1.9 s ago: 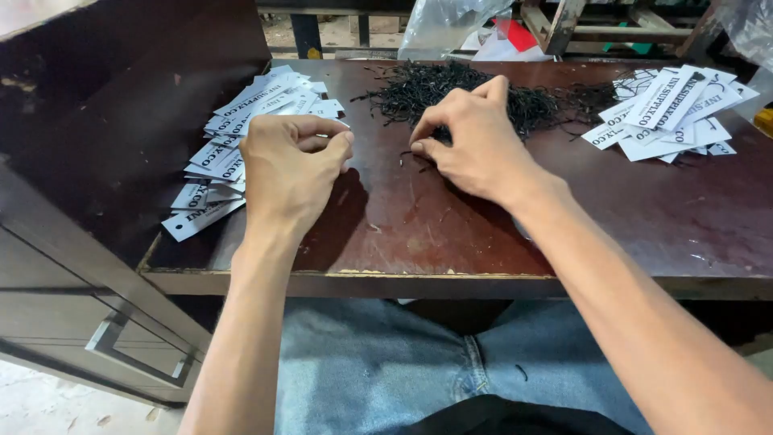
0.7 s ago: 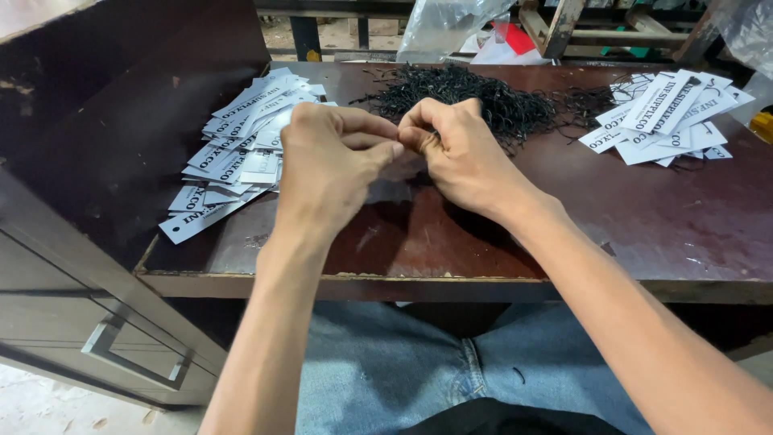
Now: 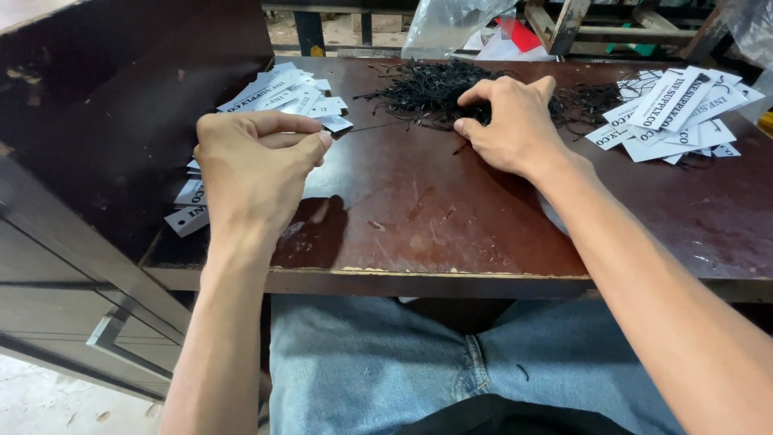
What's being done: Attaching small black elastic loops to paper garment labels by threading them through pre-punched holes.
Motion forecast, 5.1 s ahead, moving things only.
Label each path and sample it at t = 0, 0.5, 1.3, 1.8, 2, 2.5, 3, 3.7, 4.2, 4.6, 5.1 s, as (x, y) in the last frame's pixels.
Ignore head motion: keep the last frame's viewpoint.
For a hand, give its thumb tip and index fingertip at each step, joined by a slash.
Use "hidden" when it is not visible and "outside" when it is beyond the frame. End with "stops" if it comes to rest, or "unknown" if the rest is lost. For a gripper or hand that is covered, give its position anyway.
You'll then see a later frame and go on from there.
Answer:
white printed paper label: hidden hidden hidden hidden hidden hidden (378, 81) (412, 133) (434, 140) stops
black elastic loop: (337, 135) (364, 167) (369, 168) (369, 191) (372, 190) (374, 184) (401, 162) (441, 118) hidden hidden hidden
left hand: (328, 139)/(328, 134) (359, 145)/(352, 141) (362, 103)/(343, 104) (283, 103)/(276, 94) (286, 112)/(274, 95) (241, 90)/(257, 82) (378, 95)/(399, 68) (420, 92)/(427, 96) (477, 118)/(448, 91) (472, 103)/(462, 97) (474, 108)/(450, 99)
right hand: (455, 119)/(458, 105) (396, 139)/(379, 120) (400, 136)/(404, 139) (413, 134)/(415, 129) (416, 128)/(415, 128) (420, 128)/(420, 123) (450, 118)/(439, 108) (451, 118)/(448, 101) (460, 97)/(447, 101) (458, 91)/(448, 103) (455, 100)/(447, 106)

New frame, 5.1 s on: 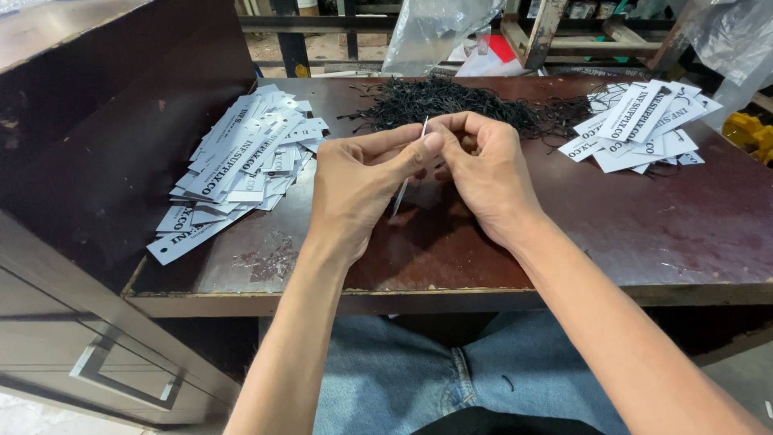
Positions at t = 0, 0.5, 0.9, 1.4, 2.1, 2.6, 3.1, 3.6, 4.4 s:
white printed paper label: (408, 169) (407, 170) (416, 186) (432, 181) (427, 174) (407, 141) (385, 131) (388, 134) (480, 107)
black elastic loop: hidden hidden hidden hidden hidden (405, 124) (409, 129) (385, 129) hidden
left hand: (440, 136)/(420, 125) (452, 160)/(410, 122) (460, 163)/(419, 124) (436, 161)/(412, 119) (436, 159)/(410, 128) (380, 134)/(374, 120) (358, 129)/(347, 117) (358, 121)/(349, 119) (389, 122)/(381, 116)
right hand: (425, 126)/(419, 131) (436, 116)/(414, 134) (427, 137)/(419, 141) (423, 137)/(414, 141) (410, 141)/(400, 125) (431, 118)/(434, 103) (490, 131)/(492, 114) (485, 163)/(479, 149) (505, 162)/(498, 158)

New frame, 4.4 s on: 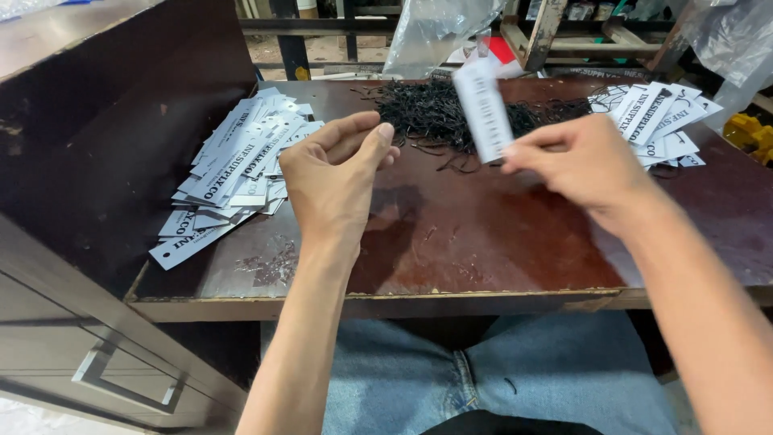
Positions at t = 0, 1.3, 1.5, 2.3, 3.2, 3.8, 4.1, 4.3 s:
white printed paper label: (483, 111) (615, 161) stops
heap of black elastic loops: (449, 115) (400, 114) (406, 119) (406, 119) (386, 120) (398, 112) (395, 120) (388, 119)
pile of strung white labels: (649, 126) (649, 126) (649, 126) (692, 132) (671, 140) stops
left hand: (390, 125)/(383, 119) (389, 133)/(395, 137) (388, 136)/(394, 138) (388, 138)/(396, 142) (384, 138)/(393, 140) (406, 132)/(416, 132) (392, 133)/(398, 136) (388, 137)/(396, 140)
right hand: (506, 165)/(499, 160) (416, 100)/(429, 85) (496, 93)/(514, 77) (559, 109)/(560, 99) (426, 101)/(416, 91) (442, 78)/(455, 92) (473, 127)/(488, 132) (440, 132)/(451, 117)

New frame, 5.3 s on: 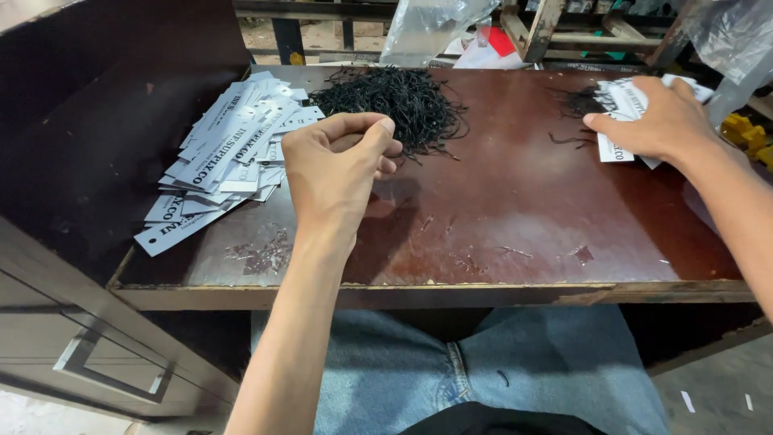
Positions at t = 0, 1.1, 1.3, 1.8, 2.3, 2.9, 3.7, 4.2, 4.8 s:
left hand: (389, 123)/(395, 127) (391, 140)/(395, 131) (391, 141)/(394, 132) (395, 143)/(398, 132) (416, 140)/(425, 126) (349, 98)/(360, 98) (289, 100)/(294, 108) (269, 107)/(270, 111) (281, 103)/(289, 106)
right hand: (588, 117)/(638, 81) (442, 141)/(433, 134) (451, 132)/(441, 124) (443, 135)/(448, 153) (425, 108)/(425, 108) (428, 154)/(442, 157) (434, 129)/(423, 112) (466, 124)/(446, 105) (425, 136)/(410, 122)

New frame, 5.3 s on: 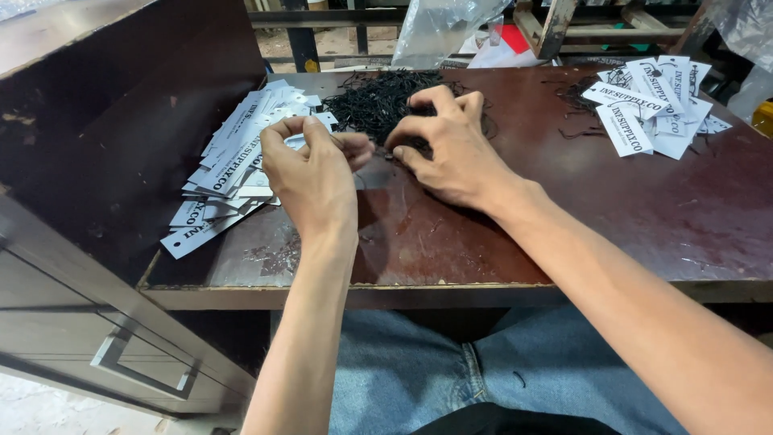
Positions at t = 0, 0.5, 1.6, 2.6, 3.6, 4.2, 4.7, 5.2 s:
black elastic loop: (390, 156) (395, 141) (369, 163) (369, 163) hidden hidden hidden hidden
left hand: (309, 124)/(311, 125) (341, 128)/(346, 135) (308, 138)/(307, 125) (256, 147)/(257, 117) (402, 113)/(395, 104) (398, 124)/(397, 114) (401, 121)/(398, 117) (406, 119)/(403, 121)
right hand: (396, 149)/(390, 150) (411, 117)/(406, 114) (400, 114)/(401, 120) (402, 125)/(404, 112) (405, 117)/(403, 126) (406, 120)/(399, 120) (405, 116)/(398, 123) (402, 118)/(397, 127)

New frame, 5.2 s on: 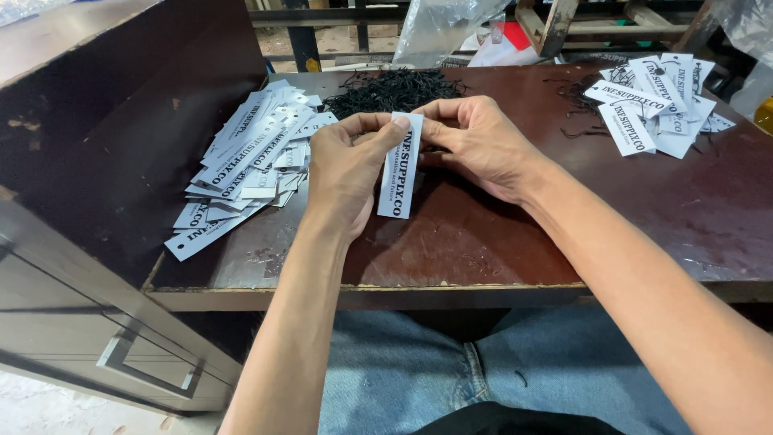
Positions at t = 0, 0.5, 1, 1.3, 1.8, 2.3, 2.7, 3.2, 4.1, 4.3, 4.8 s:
white printed paper label: (400, 166) (395, 164) (400, 165) (411, 167) (407, 180) (403, 176) (408, 182) (398, 171) stops
left hand: (408, 121)/(404, 123) (402, 126)/(403, 127) (399, 124)/(399, 115) (395, 130)/(401, 120) (403, 145)/(408, 125) (400, 138)/(403, 113) (425, 131)/(419, 120) (404, 124)/(395, 117) stops
right hand: (403, 119)/(399, 128) (409, 117)/(400, 125) (398, 123)/(396, 125) (405, 122)/(401, 125) (396, 124)/(401, 130) (398, 118)/(403, 123) (410, 114)/(419, 132) (400, 137)/(386, 142) (401, 133)/(391, 139) (406, 133)/(394, 142) (398, 132)/(394, 134)

